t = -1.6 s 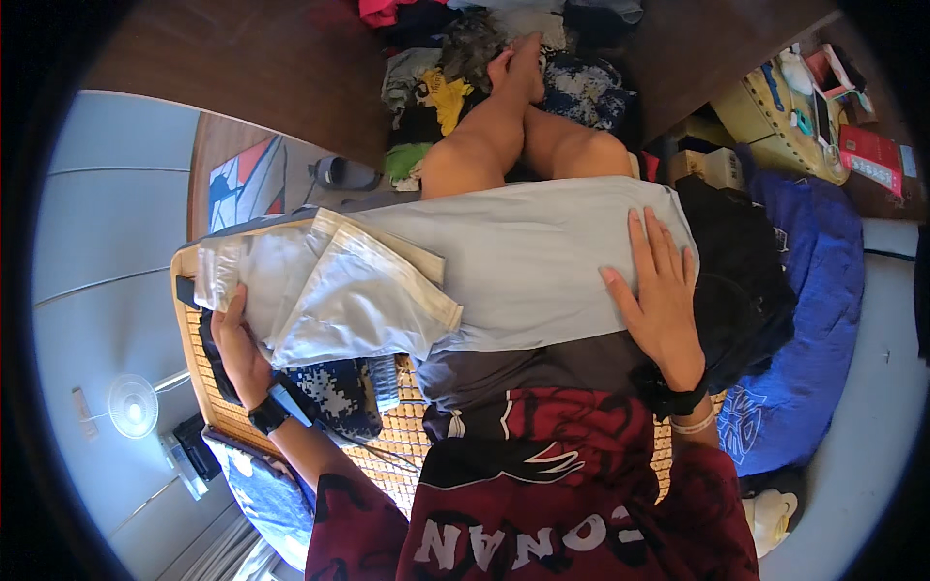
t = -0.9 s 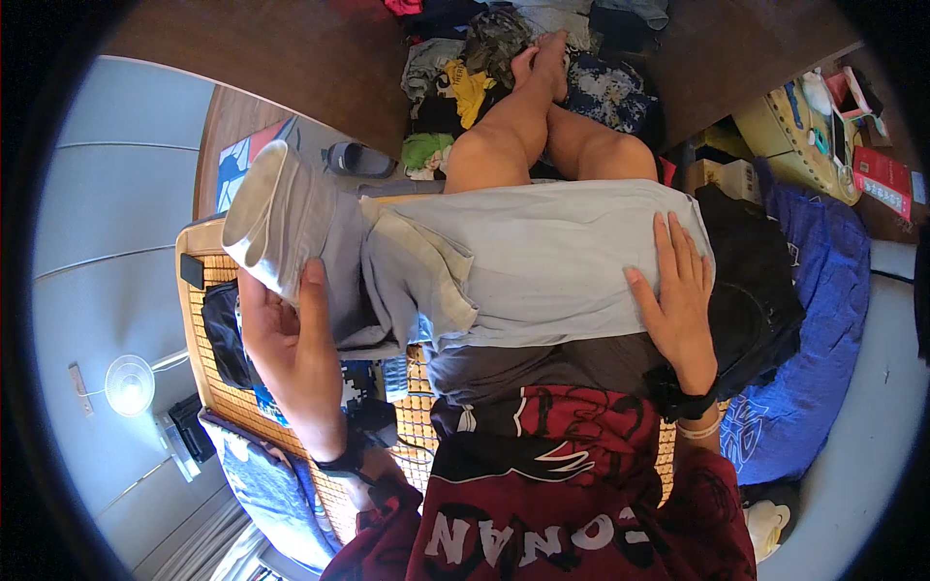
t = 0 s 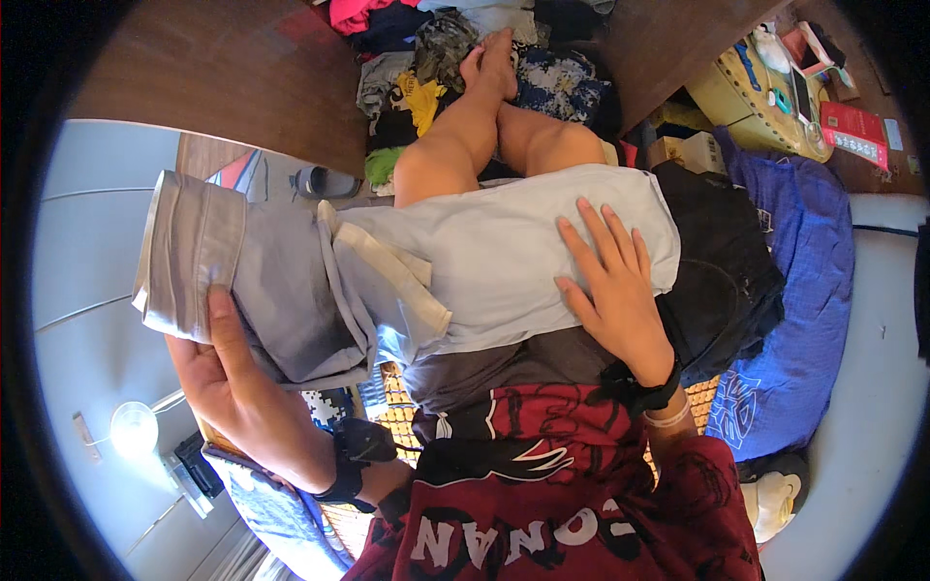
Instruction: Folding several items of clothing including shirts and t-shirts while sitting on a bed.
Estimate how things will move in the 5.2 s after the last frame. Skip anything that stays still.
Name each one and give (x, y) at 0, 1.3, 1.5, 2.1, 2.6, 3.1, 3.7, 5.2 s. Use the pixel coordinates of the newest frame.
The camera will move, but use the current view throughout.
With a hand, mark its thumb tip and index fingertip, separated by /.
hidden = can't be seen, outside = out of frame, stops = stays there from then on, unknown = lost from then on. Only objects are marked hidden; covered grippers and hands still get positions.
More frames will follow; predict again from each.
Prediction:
light grey shirt: (450, 269) (435, 275) (451, 273) (454, 277) (457, 276) (428, 275) (538, 260) (221, 430)
left hand: (235, 283)/(211, 254) (235, 314)/(233, 300) (297, 307)/(268, 279) (412, 299)/(397, 256) (389, 270)/(370, 257) (342, 297)/(320, 261) (510, 307)/(509, 249) (258, 431)/(241, 402)

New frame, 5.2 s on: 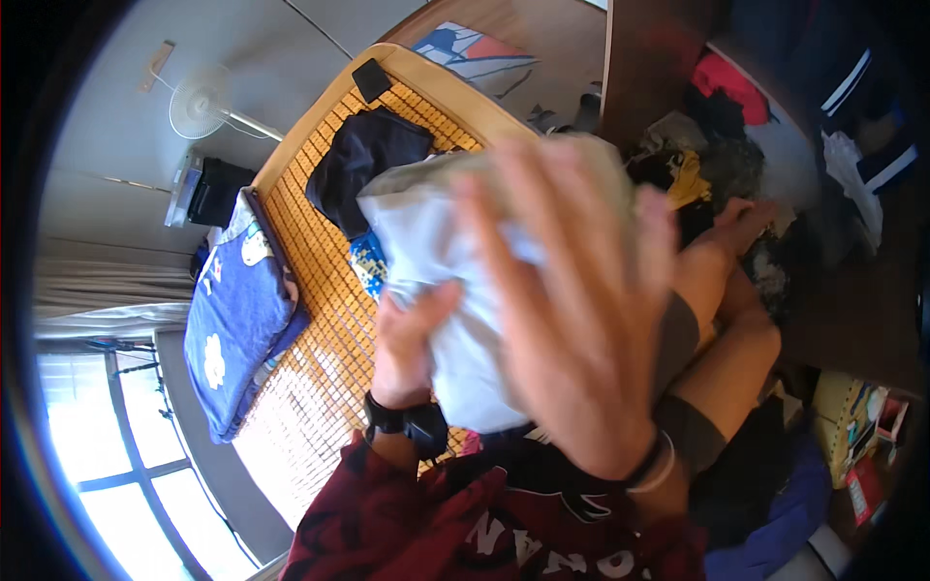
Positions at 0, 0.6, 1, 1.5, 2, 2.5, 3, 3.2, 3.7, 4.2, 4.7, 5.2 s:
light grey shirt: (458, 269) (433, 276) (437, 258) stops
blue camouflage t-shirt: (770, 269) (770, 269) (770, 269) (770, 269) (770, 269) (770, 269) (780, 284) (827, 311) (695, 404) (703, 435) (752, 422) (747, 409)
left hand: (454, 298)/(464, 254) (406, 251)/(392, 213) (409, 297)/(397, 253) (438, 270)/(435, 221) (602, 378)/(617, 315) (684, 345)/(708, 282) (698, 328)/(715, 269) (701, 320)/(701, 264) (675, 367)/(698, 343) (669, 440)/(723, 388) (636, 439)/(674, 381) (680, 405)/(684, 388)
right hand: (485, 287)/(481, 201) (416, 258)/(417, 213) (429, 223)/(457, 177) (509, 284)/(521, 235) (765, 313)/(776, 293) (755, 316)/(761, 313) (785, 319)/(778, 323) (848, 325)/(840, 331) (681, 486)/(678, 471) (713, 420)/(736, 390) (766, 444)/(777, 438) (742, 447)/(766, 432)

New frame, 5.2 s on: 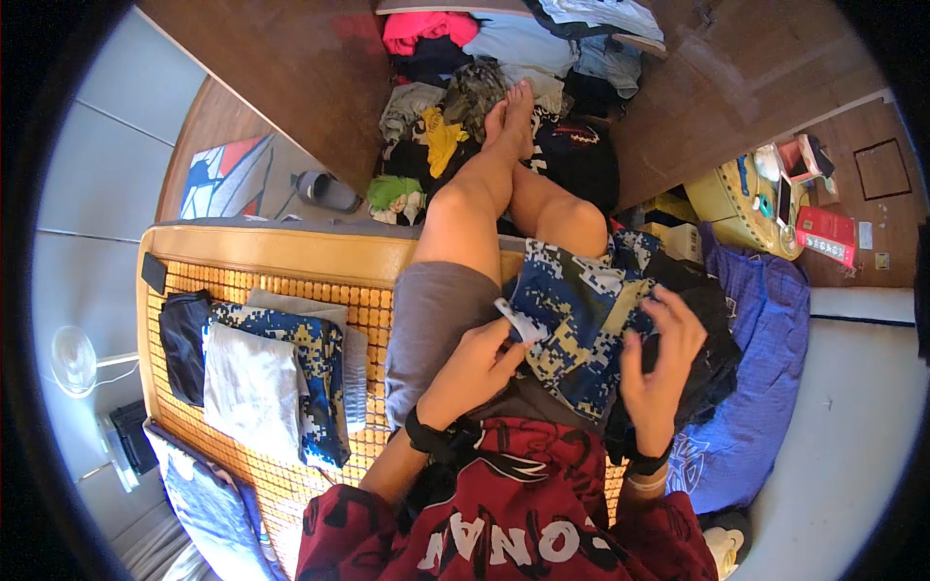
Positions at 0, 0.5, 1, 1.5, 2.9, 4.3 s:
blue camouflage t-shirt: (578, 320) (546, 293) (534, 210) (584, 151) (542, 291) (484, 241)
left hand: (533, 350)/(529, 330) (454, 281)/(459, 281) (188, 270)/(204, 215) (120, 242)/(148, 157) (496, 398)/(499, 384) (608, 365)/(595, 327)
right hand: (631, 338)/(644, 308) (638, 290)/(644, 293) (795, 251)/(784, 258) (821, 260)/(813, 243) (595, 394)/(607, 378) (607, 306)/(529, 222)

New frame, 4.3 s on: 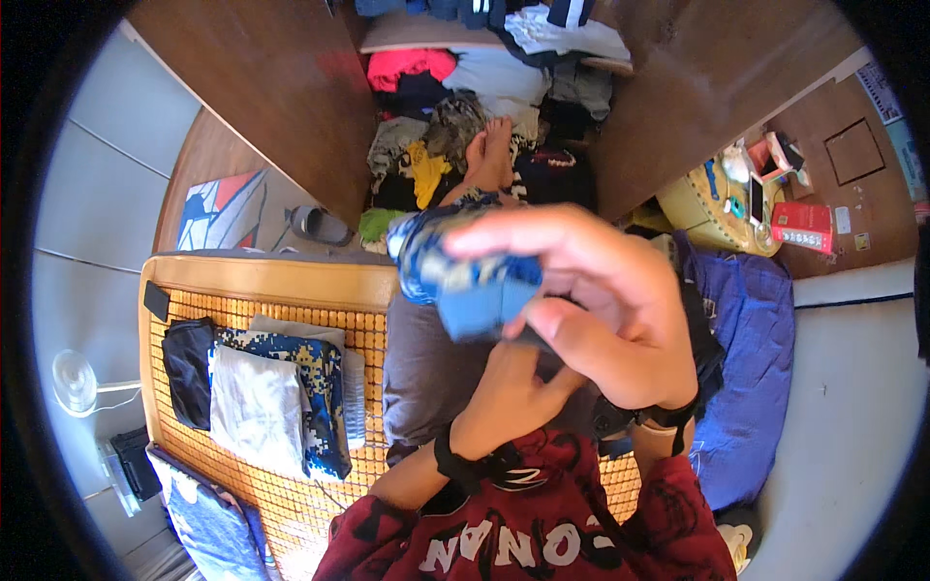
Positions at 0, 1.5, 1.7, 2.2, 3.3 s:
blue camouflage t-shirt: (458, 261) (518, 198) (530, 215) hidden (490, 318)
left hand: (580, 366)/(566, 333) (307, 180)/(285, 176) (261, 209)/(229, 179) unknown
right hand: (542, 294)/(477, 236) (737, 115)/(766, 127) (773, 129)/(793, 144) unknown

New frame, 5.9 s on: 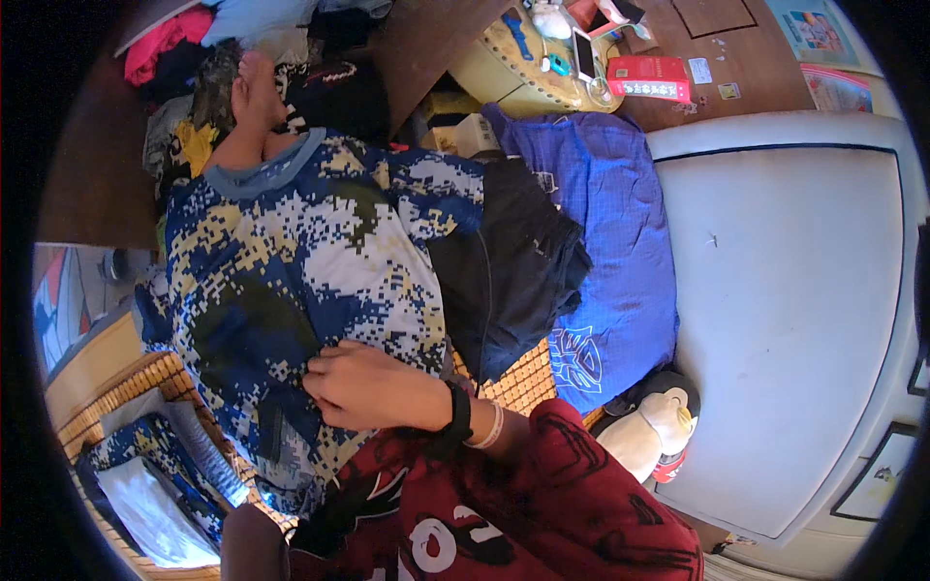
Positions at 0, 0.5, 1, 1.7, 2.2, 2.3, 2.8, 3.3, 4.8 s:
blue camouflage t-shirt: (298, 290) (293, 287) (335, 277) (335, 279) (338, 284) (336, 284) (260, 295) (291, 271) (343, 323)
left hand: (293, 92)/(282, 65) (273, 97)/(268, 63) (352, 443)/(339, 421) (367, 457)/(346, 415) (255, 407)/(232, 392) (230, 394)/(206, 382) (112, 421)/(124, 454) (119, 353)/(119, 378) (285, 469)/(261, 441)
right hand: (343, 390)/(342, 376) (338, 390)/(338, 378) (439, 369)/(453, 368) (443, 361)/(456, 352) (532, 205)/(519, 213) (539, 170)/(522, 175) (505, 235)/(535, 190) (603, 120)/(601, 103) (562, 337)/(556, 327)

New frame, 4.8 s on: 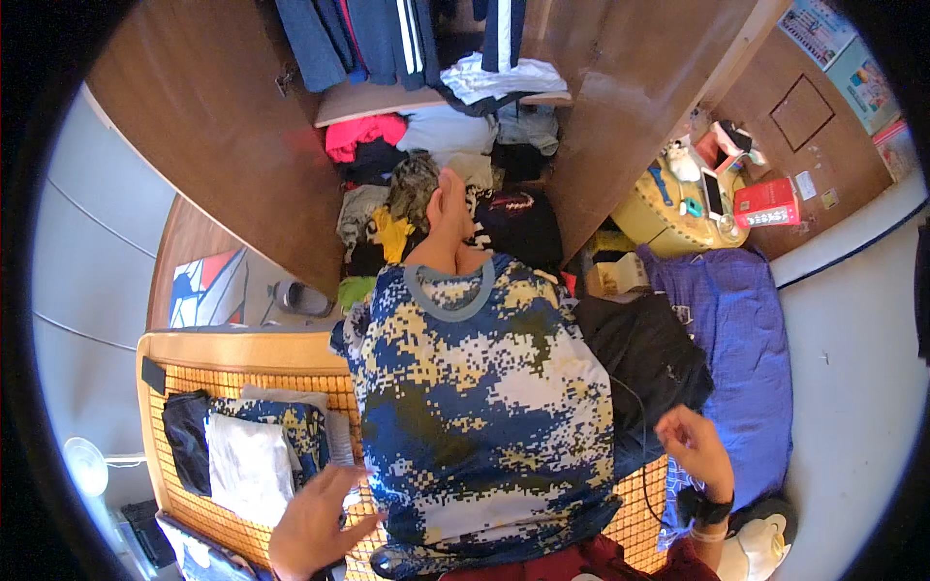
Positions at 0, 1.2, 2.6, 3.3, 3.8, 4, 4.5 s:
blue camouflage t-shirt: (480, 407) (509, 369) (468, 387) (475, 381) (480, 392) (476, 404) (472, 407)
left hand: (388, 509)/(374, 482) (509, 282)/(493, 261) (478, 266)/(502, 250) (491, 294)/(491, 252) (491, 266)/(496, 240) (489, 274)/(487, 225) (496, 267)/(501, 218)
right hand: (660, 445)/(656, 435) (566, 269)/(562, 266) (530, 367)/(544, 303) (572, 311)/(574, 298) (583, 300)/(586, 278) (567, 299)/(566, 270) (528, 311)/(556, 243)

